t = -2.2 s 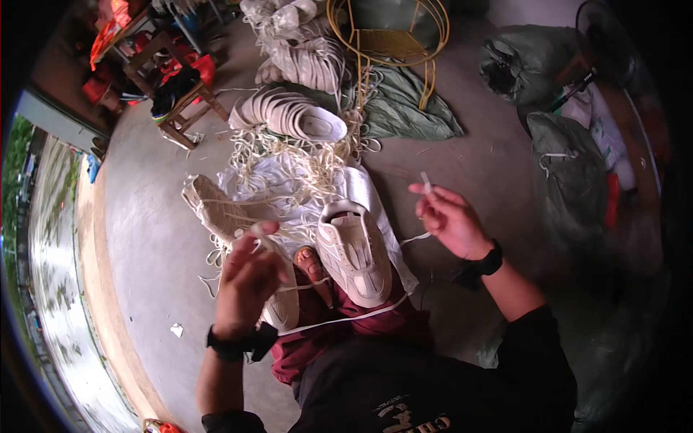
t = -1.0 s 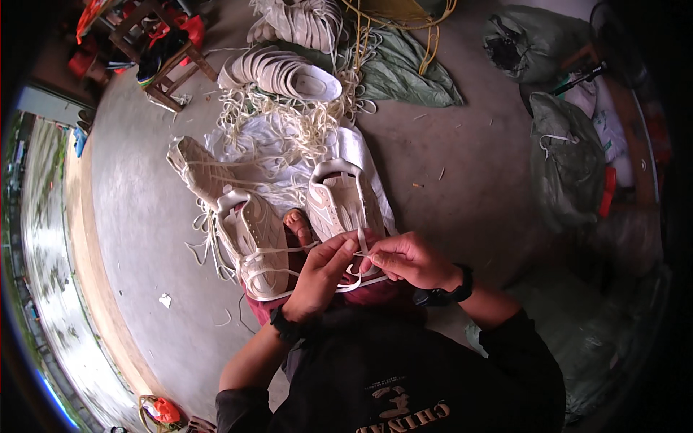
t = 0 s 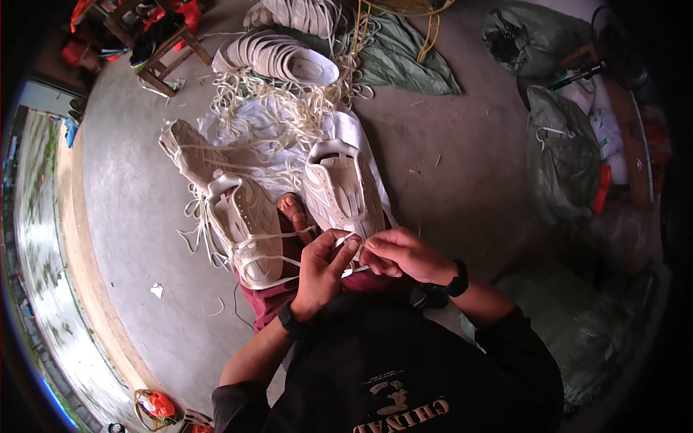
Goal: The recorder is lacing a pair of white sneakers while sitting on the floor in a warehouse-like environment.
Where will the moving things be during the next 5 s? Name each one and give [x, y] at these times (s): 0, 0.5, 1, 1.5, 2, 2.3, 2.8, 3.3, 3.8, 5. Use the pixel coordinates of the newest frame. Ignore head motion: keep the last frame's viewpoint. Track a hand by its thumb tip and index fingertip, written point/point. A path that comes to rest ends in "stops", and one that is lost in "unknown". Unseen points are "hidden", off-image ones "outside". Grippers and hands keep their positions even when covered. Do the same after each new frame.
white shoelace: [349, 271] [355, 271] [362, 267] [364, 263] [364, 260] [362, 263] [357, 265] [354, 267] [355, 266] [328, 219]
left hand: [357, 241]/[360, 238] [333, 229]/[350, 232] [321, 216]/[337, 222] [327, 208]/[338, 218] [329, 205]/[339, 214] [330, 211]/[339, 217] [342, 223]/[344, 208] [335, 218]/[329, 212] [339, 216]/[331, 218] [109, 291]/[111, 289]
right hand: [374, 240]/[369, 262] [373, 236]/[368, 238] [377, 213]/[381, 215] [377, 206]/[382, 208] [368, 204]/[380, 207] [371, 206]/[381, 209] [362, 210]/[370, 210] [364, 210]/[375, 210] [366, 209]/[376, 207] [402, 206]/[396, 211]

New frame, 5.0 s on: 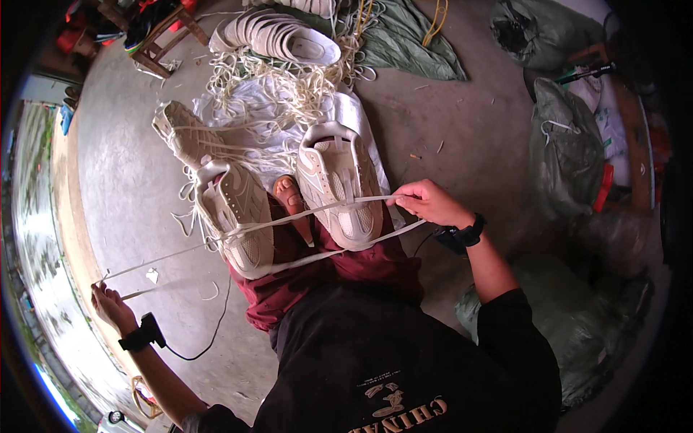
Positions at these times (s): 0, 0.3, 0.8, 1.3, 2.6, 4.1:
white shoelace: [319, 210] [323, 209] [320, 212] [313, 242] [298, 212] [290, 231]
left hand: [96, 283]/[99, 281] [93, 294]/[97, 292] [101, 292]/[103, 287] [110, 295]/[110, 292] [121, 283]/[123, 280] [189, 229]/[191, 223]
right hand: [401, 198]/[395, 203] [399, 195]/[395, 204] [397, 199]/[391, 201] [361, 173]/[362, 162] [330, 135]/[327, 124] [309, 170]/[298, 158]

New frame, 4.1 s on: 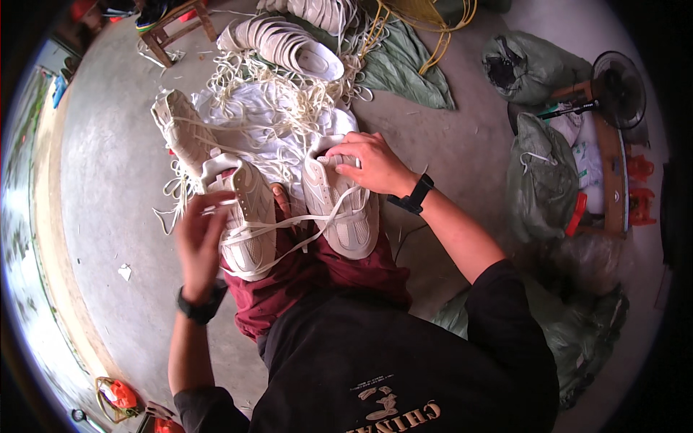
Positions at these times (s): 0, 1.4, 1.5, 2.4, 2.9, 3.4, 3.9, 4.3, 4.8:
white shoelace: [329, 219] [337, 216] [336, 217] [304, 252] [314, 253] [323, 264] [331, 266] [338, 280] [345, 280]
white sneaker: [342, 197] [345, 201] [345, 202] [353, 215] stops
left hand: [226, 205]/[229, 200] [330, 193]/[323, 193] [329, 193]/[320, 192] [44, 300]/[44, 278] [67, 324]/[71, 321] [86, 336]/[87, 332] [96, 347]/[92, 336] [103, 356]/[101, 352] [108, 345]/[107, 340]
right hand: [344, 166]/[335, 154] [348, 169]/[347, 160] [351, 169]/[351, 161] [368, 226]/[362, 218] [388, 266]/[392, 256] [397, 272]/[404, 266] [407, 298]/[412, 292] [414, 317]/[426, 309] [472, 286]/[465, 291]

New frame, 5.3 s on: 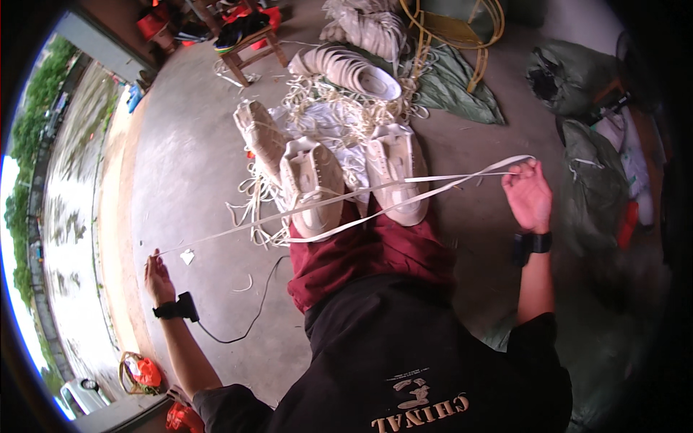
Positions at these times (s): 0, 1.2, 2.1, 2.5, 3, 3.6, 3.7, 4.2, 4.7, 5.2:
white shoelace: [366, 191] [349, 207] [366, 206] [380, 181] [380, 179] [405, 174] [413, 170] [462, 170] [426, 176] [438, 179]
left hand: [152, 254]/[154, 251] [147, 256]/[147, 248] [151, 249]/[151, 241] [148, 246]/[151, 240] [142, 246]/[145, 242] [137, 239]/[140, 235] [132, 243]/[135, 238] [124, 237]/[130, 226] unknown
right hand: [543, 162]/[538, 166] [559, 206]/[556, 197] [564, 207]/[561, 200] [555, 177]/[552, 171] [571, 161]/[569, 157] [597, 176]/[595, 171] [600, 173]/[598, 169] [621, 183]/[619, 177] [637, 201]/[635, 199] [645, 213]/[644, 210]

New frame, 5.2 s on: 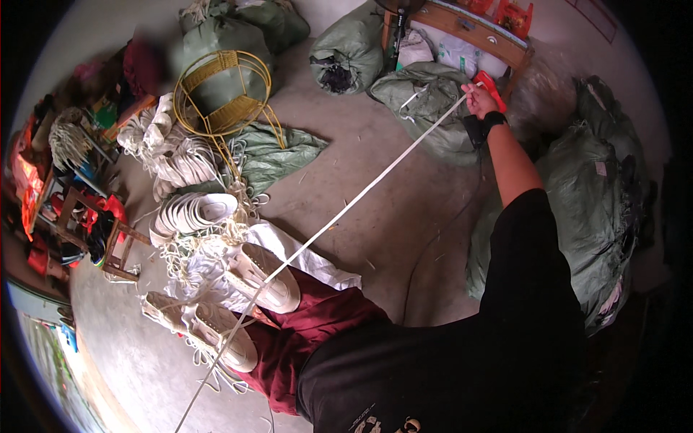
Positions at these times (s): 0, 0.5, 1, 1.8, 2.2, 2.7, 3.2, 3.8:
white shoelace: [284, 265] [261, 287] [201, 388] hidden hidden hidden hidden hidden
right hand: [473, 81]/[469, 81] [454, 49]/[450, 49] outside unknown

